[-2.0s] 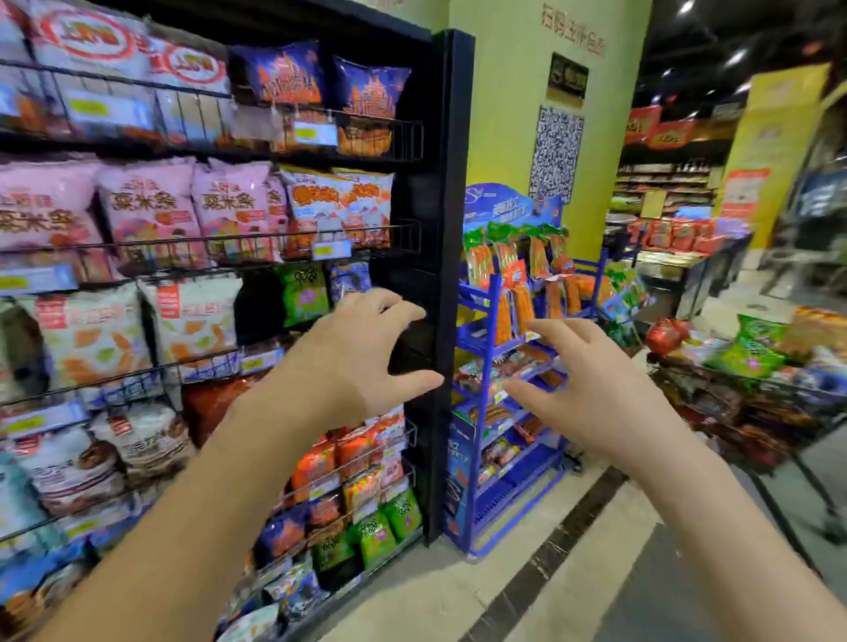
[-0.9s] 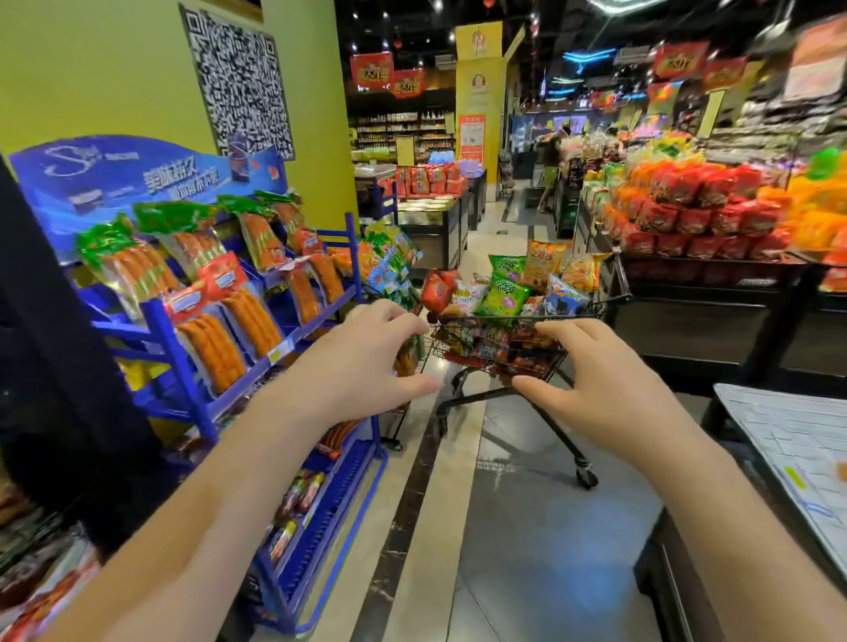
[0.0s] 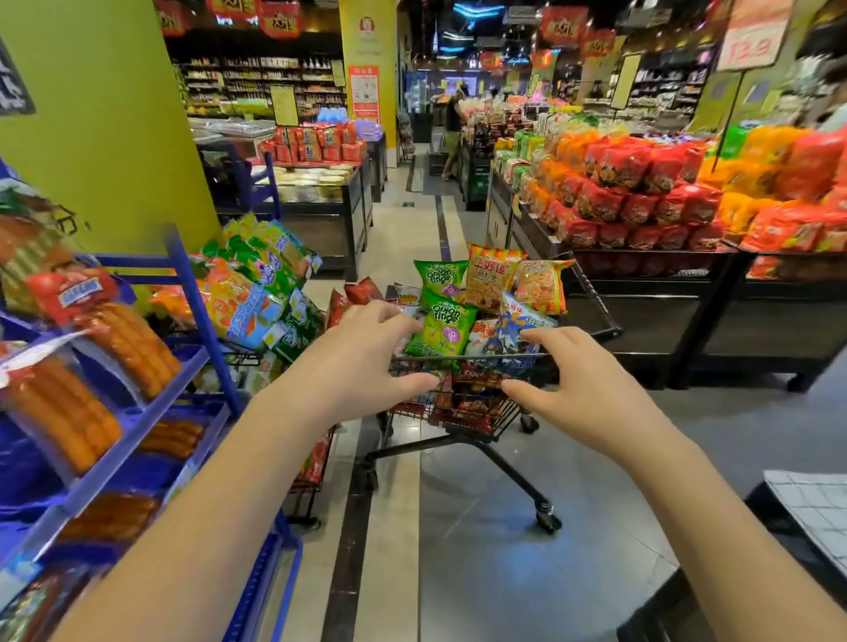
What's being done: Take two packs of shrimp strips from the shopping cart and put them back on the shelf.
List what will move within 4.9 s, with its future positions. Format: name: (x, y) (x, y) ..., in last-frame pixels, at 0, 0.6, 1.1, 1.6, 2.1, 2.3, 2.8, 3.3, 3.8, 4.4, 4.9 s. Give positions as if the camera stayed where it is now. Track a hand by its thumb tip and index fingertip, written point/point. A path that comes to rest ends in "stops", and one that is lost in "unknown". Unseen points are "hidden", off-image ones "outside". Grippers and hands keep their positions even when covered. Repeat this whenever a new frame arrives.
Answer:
orange-yellow prawn cracker bag: (491, 278) (491, 278) (491, 278) (491, 278) (490, 273) (494, 274) (486, 250) (478, 249) (459, 230) (434, 236) (401, 278)
orange-yellow prawn cracker bag: (540, 286) (540, 286) (540, 286) (540, 286) (540, 286) (540, 286) (537, 290) (532, 286) (522, 250) (492, 250) (440, 268)
left hand: (438, 374)/(424, 318) (487, 277)/(476, 252) (473, 262)/(468, 248) (478, 267)/(472, 253) (487, 286)/(480, 269) (490, 284)/(483, 272) (489, 254)/(474, 248) (483, 247)/(464, 248) (461, 225)/(445, 226) (437, 233)/(413, 236) (395, 277)/(379, 277)
right hand: (503, 379)/(520, 325) (521, 281)/(530, 256) (499, 267)/(512, 252) (506, 267)/(517, 255) (529, 271)/(541, 261) (532, 273)/(544, 264) (533, 275)/(558, 279) (525, 276)/(541, 278) (520, 238)/(530, 240) (501, 232)/(501, 235) (456, 249)/(446, 253)

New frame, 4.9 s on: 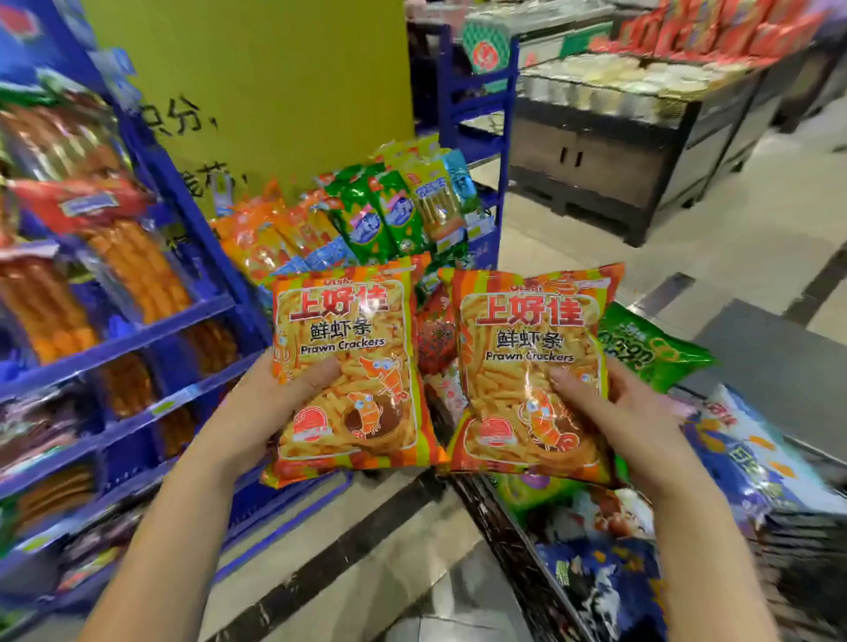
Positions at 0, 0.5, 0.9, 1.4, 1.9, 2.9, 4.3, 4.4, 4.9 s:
orange-yellow prawn cracker bag: (349, 371) outside hidden hidden hidden outside outside outside outside
orange-yellow prawn cracker bag: (532, 372) (110, 505) outside outside outside outside outside outside outside
left hand: (337, 364)/(342, 340) outside unknown
right hand: (550, 373)/(555, 354) (100, 520)/(125, 475) outside unknown

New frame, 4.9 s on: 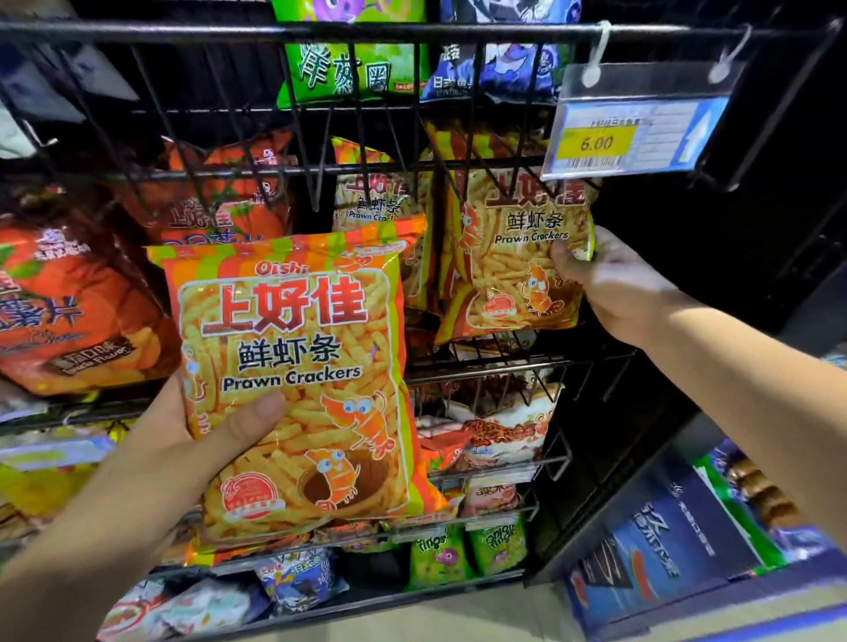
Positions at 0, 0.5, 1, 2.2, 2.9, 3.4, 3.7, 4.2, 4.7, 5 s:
orange-yellow prawn cracker bag: (302, 387) (324, 386) (334, 368) (365, 275) (371, 233) (377, 241) (378, 247) (373, 237) stops
orange-yellow prawn cracker bag: (516, 245) (521, 267) (522, 274) (525, 262) stops
left hand: (255, 421)/(263, 333) (294, 422)/(287, 340) (314, 386)/(300, 308) (329, 259)/(305, 259) unknown
right hand: (549, 252)/(539, 236) (543, 274)/(555, 263) (548, 284)/(579, 254) (403, 265)/(447, 249) (395, 242)/(432, 229) (398, 263)/(432, 245) (399, 271)/(435, 261) (390, 315)/(426, 280) (533, 400)/(531, 134) unknown

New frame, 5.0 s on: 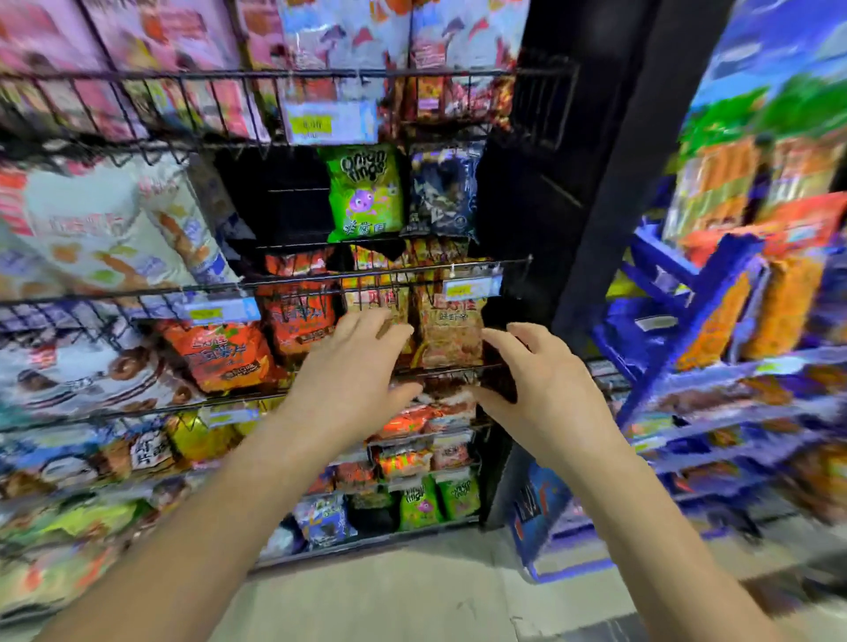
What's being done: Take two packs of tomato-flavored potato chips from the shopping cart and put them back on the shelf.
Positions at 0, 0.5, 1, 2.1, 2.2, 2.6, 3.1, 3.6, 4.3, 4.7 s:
left hand: (425, 379)/(413, 312) (738, 478)/(744, 394) outside outside outside outside outside outside outside outside
right hand: (478, 393)/(483, 332) (809, 548)/outside outside outside outside outside outside outside outside outside

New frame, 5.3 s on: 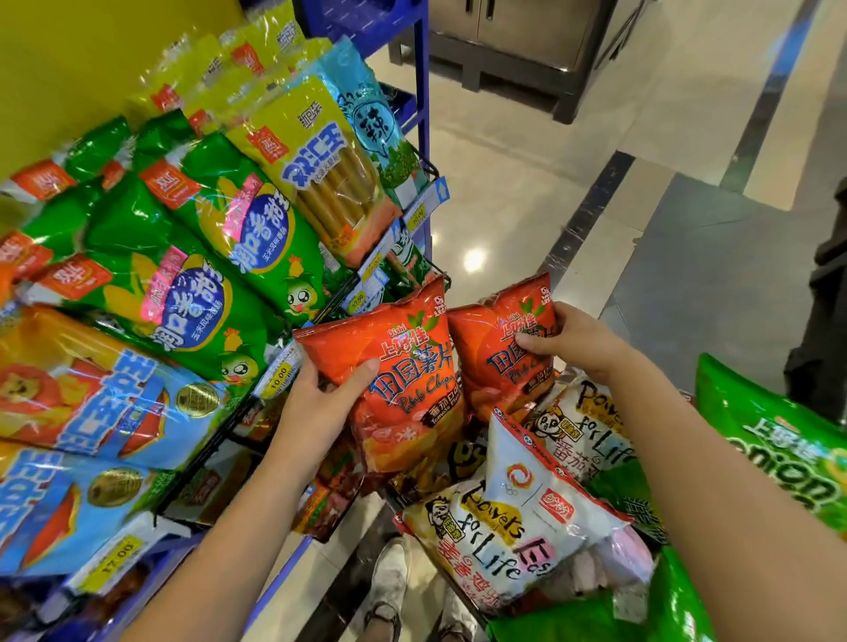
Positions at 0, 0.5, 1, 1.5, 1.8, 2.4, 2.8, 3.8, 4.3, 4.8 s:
red tomato potato chip bag: (394, 380) (362, 345) (199, 364) outside hidden hidden hidden hidden hidden hidden
red tomato potato chip bag: (506, 347) (580, 270) (545, 323) (345, 415) outside hidden hidden hidden hidden hidden
left hand: (375, 362)/(349, 336) (326, 299)/(311, 267) (15, 292)/(124, 228) outside unknown
right hand: (511, 341)/(521, 314) (604, 247)/(617, 226) (581, 244)/(631, 186) (318, 331)/(327, 302) outside unknown

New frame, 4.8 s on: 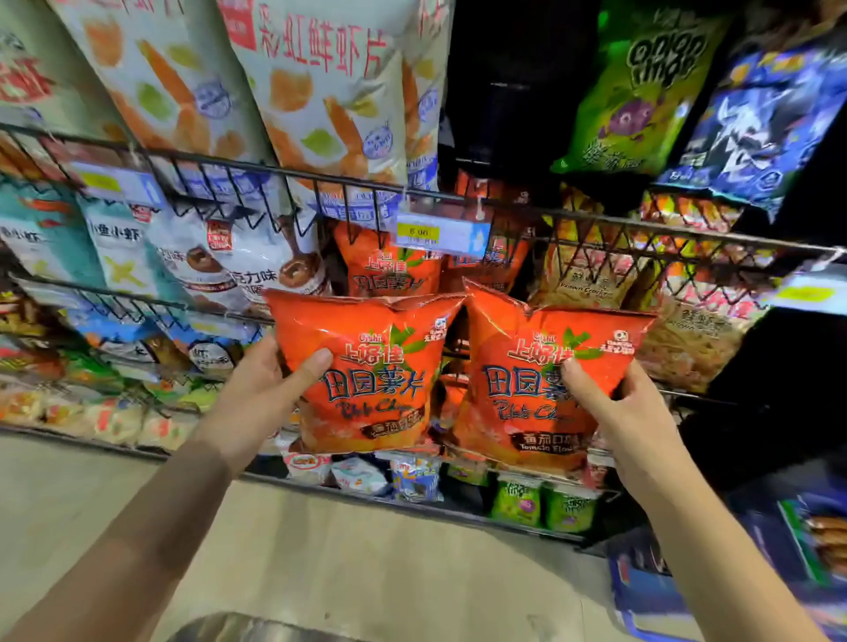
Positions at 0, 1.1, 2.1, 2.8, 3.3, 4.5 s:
red tomato potato chip bag: (367, 373) (361, 352) (367, 351) (381, 356) (400, 329) (404, 294)
red tomato potato chip bag: (543, 381) (535, 320) (489, 293) (498, 294) (504, 300) (504, 300)
left hand: (327, 357)/(327, 330) (335, 349)/(328, 315) (343, 348)/(336, 311) (358, 346)/(349, 313) (362, 314)/(366, 281) (370, 308)/(352, 269)
right hand: (566, 369)/(573, 342) (542, 346)/(561, 314) (497, 274)/(525, 271) (507, 276)/(531, 270) (487, 319)/(521, 286) (409, 323)/(439, 290)

